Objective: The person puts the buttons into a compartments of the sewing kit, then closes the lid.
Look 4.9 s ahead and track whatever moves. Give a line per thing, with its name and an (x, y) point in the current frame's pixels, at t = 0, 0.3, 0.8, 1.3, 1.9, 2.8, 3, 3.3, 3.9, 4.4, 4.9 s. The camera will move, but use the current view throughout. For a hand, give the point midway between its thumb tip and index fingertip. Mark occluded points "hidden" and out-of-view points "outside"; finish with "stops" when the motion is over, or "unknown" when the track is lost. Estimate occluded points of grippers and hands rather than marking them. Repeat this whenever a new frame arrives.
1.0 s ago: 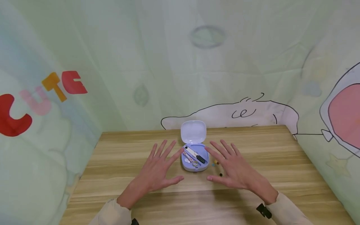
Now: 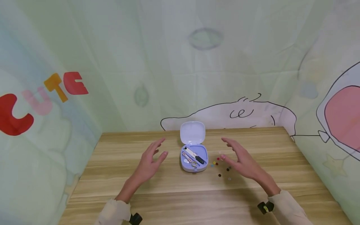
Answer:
gray button: (231, 167) (231, 167) (231, 167) (231, 167) (230, 167) (228, 168) (228, 167) (227, 161) (221, 148) (206, 140) (197, 140)
left hand: (161, 144) (160, 145) (164, 149) (168, 151) (173, 154) stops
right hand: (214, 146) (217, 147) (220, 153) (222, 161) (222, 167) (222, 167) (221, 165) (220, 160) (214, 147) (200, 139) (191, 138)

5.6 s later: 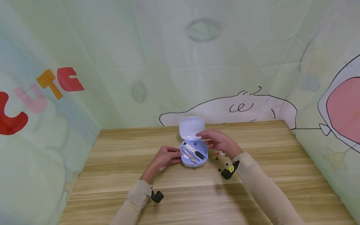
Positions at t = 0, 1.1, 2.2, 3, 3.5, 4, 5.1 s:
translucent button: (219, 147) (219, 147) (219, 147) (219, 147) (217, 152) (217, 152) (213, 138)
right hand: (190, 135) (205, 135) (213, 143) (212, 146) (211, 149) (211, 150) (207, 139)

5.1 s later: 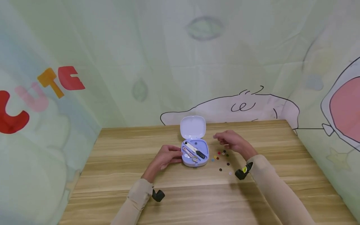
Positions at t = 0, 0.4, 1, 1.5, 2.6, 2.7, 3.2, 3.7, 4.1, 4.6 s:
translucent button: (214, 137) (210, 135) (202, 138) (200, 141) hidden hidden hidden hidden hidden hidden
right hand: (208, 138) (205, 136) (195, 138) (194, 140) (198, 137) (199, 137) (205, 138) (213, 142) (216, 146) (219, 153)

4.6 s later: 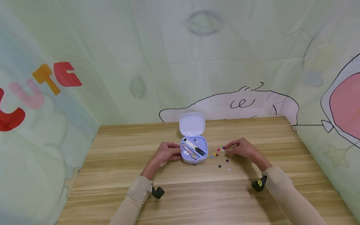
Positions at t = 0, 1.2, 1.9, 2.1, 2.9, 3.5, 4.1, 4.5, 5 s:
green button: (227, 151) (227, 151) (218, 143) (215, 140) (201, 134) (199, 141) stops
right hand: (218, 150) (219, 152) (211, 142) (208, 139) (195, 133) (194, 132) (200, 131) (208, 134) (213, 138)

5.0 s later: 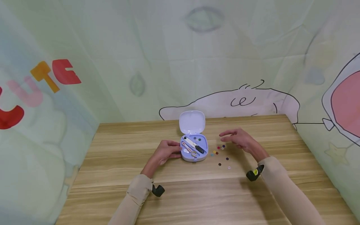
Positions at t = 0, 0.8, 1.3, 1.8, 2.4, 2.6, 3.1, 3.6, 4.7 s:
navy blue button: (223, 146) (223, 146) (223, 146) (223, 145) (223, 146) (223, 146) (220, 144) (214, 139) (201, 133)
right hand: (213, 137) (216, 144) (216, 144) (215, 145) (216, 145) (216, 145) (213, 141) (207, 138) (194, 132)

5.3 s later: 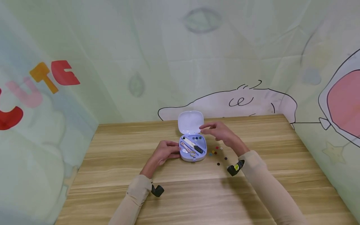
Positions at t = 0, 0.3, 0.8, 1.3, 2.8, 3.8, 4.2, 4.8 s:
white button: (221, 148) (221, 148) (221, 148) (221, 148) (221, 148) (220, 148) (216, 147) (208, 140)
right hand: (194, 130) (196, 129) (202, 131) (207, 134) (213, 147) (213, 148) (211, 146) (201, 140)

